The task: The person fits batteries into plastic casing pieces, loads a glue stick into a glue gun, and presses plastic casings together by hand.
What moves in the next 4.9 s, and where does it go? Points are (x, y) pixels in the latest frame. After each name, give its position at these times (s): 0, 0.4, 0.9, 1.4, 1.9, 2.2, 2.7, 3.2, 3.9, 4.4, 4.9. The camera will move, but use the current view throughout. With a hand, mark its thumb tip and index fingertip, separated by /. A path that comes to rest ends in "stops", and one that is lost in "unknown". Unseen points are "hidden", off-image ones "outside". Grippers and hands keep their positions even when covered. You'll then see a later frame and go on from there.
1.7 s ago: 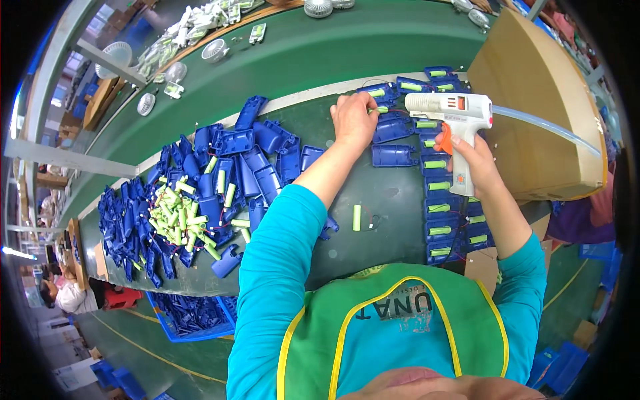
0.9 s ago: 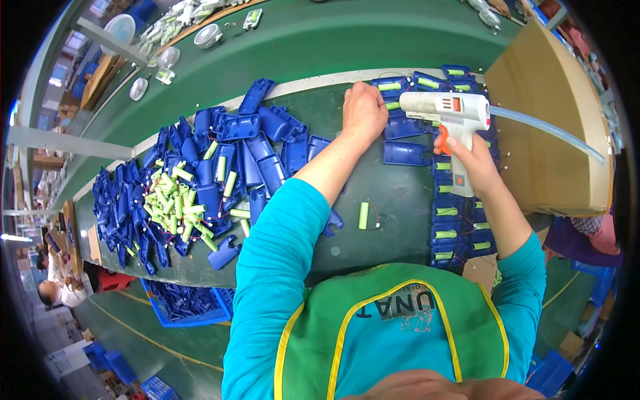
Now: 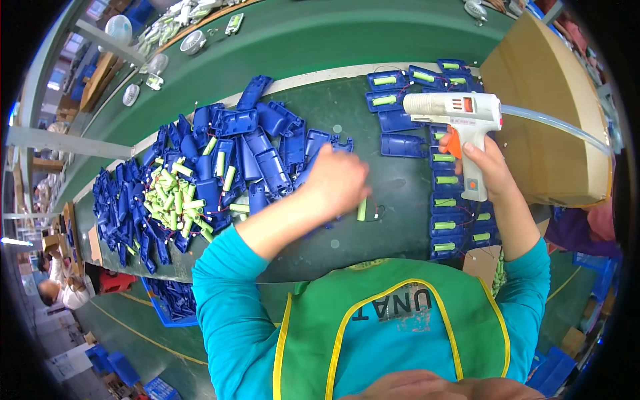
white hot glue gun: (464, 115) (454, 127) (464, 129) (468, 130) (467, 128) (469, 129) (472, 133) (469, 133) (468, 133) (490, 130) (495, 133)
green battery with wires: (362, 210) (373, 203) (386, 118) (367, 146) (377, 143) (375, 136) (401, 119) (401, 116) (402, 117) (399, 115) (396, 112)
left hand: (366, 187)/(353, 178) (368, 208)/(365, 196) (385, 124)/(386, 109) (371, 146)/(372, 141) (373, 168)/(372, 144) (372, 142)/(369, 134) (395, 121)/(394, 117) (396, 118)/(392, 115) (394, 117)/(391, 115) (394, 110)/(392, 108) (393, 124)/(387, 113)
right hand: (466, 145)/(451, 131) (451, 153)/(443, 147) (458, 159)/(453, 152) (466, 157)/(455, 146) (467, 154)/(455, 141) (468, 156)/(455, 144) (469, 162)/(458, 151) (465, 159)/(455, 152) (462, 162)/(457, 156) (486, 160)/(471, 142) (490, 163)/(477, 142)

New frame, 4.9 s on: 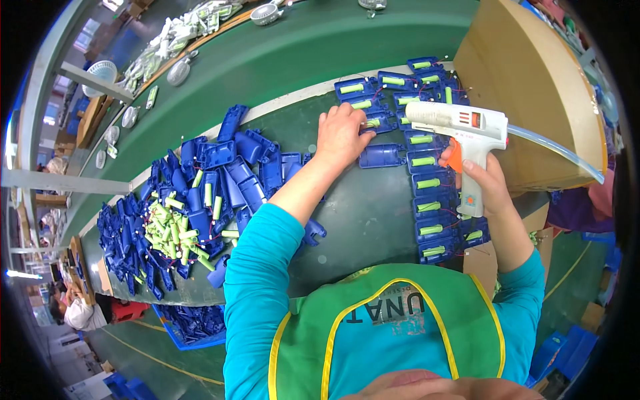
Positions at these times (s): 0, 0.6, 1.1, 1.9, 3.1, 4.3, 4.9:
white hot glue gun: (470, 129) (479, 136) (452, 146) (441, 146) (451, 149) (464, 148) (466, 144)
blue plastic casing: (381, 156) (387, 156) (381, 143) (374, 146) stops
blue plastic casing: (291, 165) (291, 165) (291, 165) (291, 165) (291, 165) (351, 172) (391, 161)
blue plastic casing: hidden hidden hidden hidden (335, 190) (350, 204) (389, 189)
left hand: (370, 136)/(363, 126) (380, 168)/(379, 152) (374, 157)/(369, 146) (326, 191)/(317, 157) (312, 192)/(329, 181) (346, 190)/(339, 186) (387, 178)/(383, 171)
right hand: (467, 162)/(454, 141) (478, 172)/(460, 146) (451, 179)/(440, 157) (435, 179)/(434, 172) (443, 180)/(431, 165) (459, 182)/(443, 163) (461, 178)/(445, 158)

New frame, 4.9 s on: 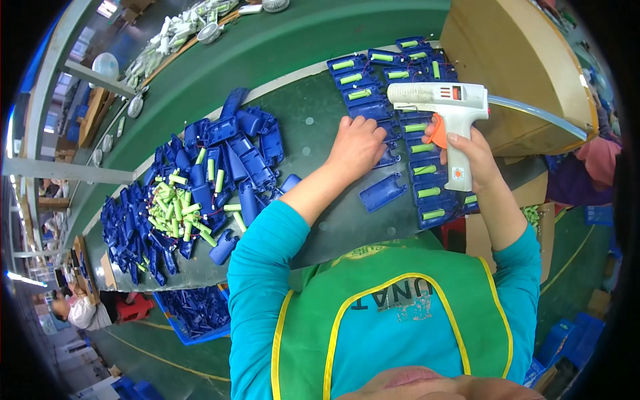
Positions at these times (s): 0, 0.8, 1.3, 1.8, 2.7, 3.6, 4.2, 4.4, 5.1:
white hot glue gun: (452, 103) (445, 101) (448, 102) (462, 104) (445, 106) (442, 104) (445, 113) (448, 114) (432, 108)
green battery with wires: (210, 169) (210, 169) (210, 169) hidden hidden hidden (369, 109) stops
green battery with wires: (219, 181) (219, 181) (219, 181) (229, 175) (250, 162) (341, 182) stops
blue plastic casing: (382, 192) (391, 184) (387, 173) stops
left hand: (382, 148)/(378, 141) (383, 204)/(381, 195) (384, 189)/(381, 179) (237, 175)/(224, 169) (241, 167)/(245, 158) (335, 150)/(340, 143) (362, 114)/(359, 111) stops
right hand: (451, 134)/(435, 119) (446, 131)/(429, 116) (449, 133)/(431, 116) (460, 134)/(441, 113) (446, 139)/(428, 120) (444, 135)/(426, 117) (443, 140)/(432, 127) (446, 142)/(434, 130) (430, 133)/(421, 125)

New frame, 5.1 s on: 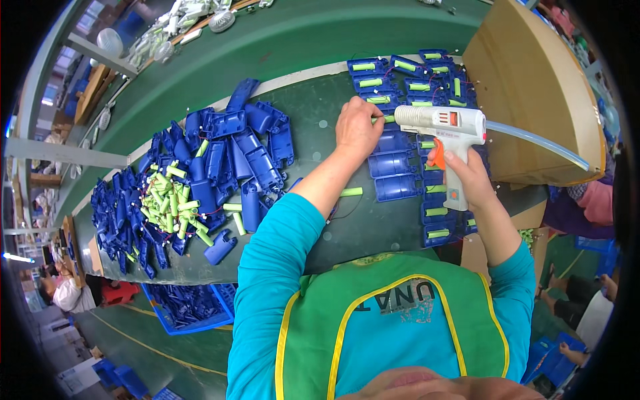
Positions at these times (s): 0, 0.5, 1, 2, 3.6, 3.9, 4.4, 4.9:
white hot glue gun: (452, 128) (455, 132) (458, 136) (460, 148) (477, 144) (494, 158) (485, 163) (463, 181)
green battery with wires: (351, 192) (351, 192) (351, 192) (387, 143) stops
left hand: (381, 121)/(378, 119) (382, 121)/(378, 117) (360, 172)/(360, 162) (385, 147)/(382, 138) (452, 275)/(468, 282) outside outside outside
right hand: (447, 154)/(437, 142) (448, 158)/(441, 151) (457, 167)/(445, 151) (459, 180)/(450, 170) (478, 179)/(459, 158) (494, 196)/(476, 162) (491, 201)/(471, 172) (464, 214)/(449, 190)

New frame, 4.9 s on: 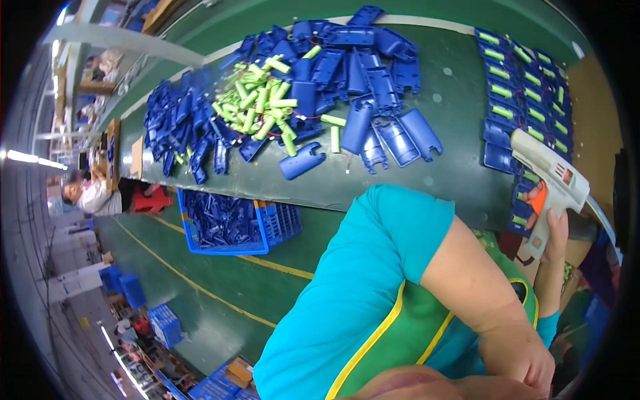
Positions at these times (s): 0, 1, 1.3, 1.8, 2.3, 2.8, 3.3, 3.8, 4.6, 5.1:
white hot glue gun: (557, 180) (555, 182) (559, 180) (554, 181) (554, 187) (562, 196) (551, 200) (550, 184) (556, 188) (569, 189)
green battery with wires: (335, 139) (335, 139) (335, 139) (331, 131) (369, 129) (501, 131) stops
right hand: (552, 210)/(541, 184) (546, 209)/(540, 194) (556, 210)/(544, 185) (545, 210)/(537, 186) (542, 209)/(537, 186) (552, 216)/(545, 193) (541, 224)/(535, 203) (540, 204)/(534, 188) (551, 216)/(541, 191) (561, 215)/(552, 185)

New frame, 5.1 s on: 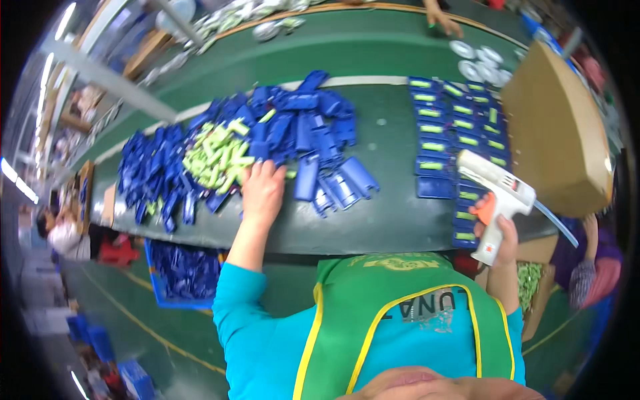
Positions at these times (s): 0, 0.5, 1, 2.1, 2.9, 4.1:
white hot glue gun: (505, 190) (503, 198) (480, 214) (491, 217) (490, 215) (501, 216)
green battery with wires: (288, 174) (305, 171) (381, 213) (397, 213) (435, 185) (436, 185)
left hand: (280, 180)/(283, 171) (313, 175)/(308, 168) (379, 224)/(385, 209) (388, 218)/(396, 209) (428, 190)/(429, 185) (423, 188)/(426, 185)
right hand: (501, 215)/(488, 194) (497, 225)/(485, 205) (473, 240)/(469, 219) (485, 243)/(480, 223) (481, 240)/(477, 223) (491, 244)/(486, 220)

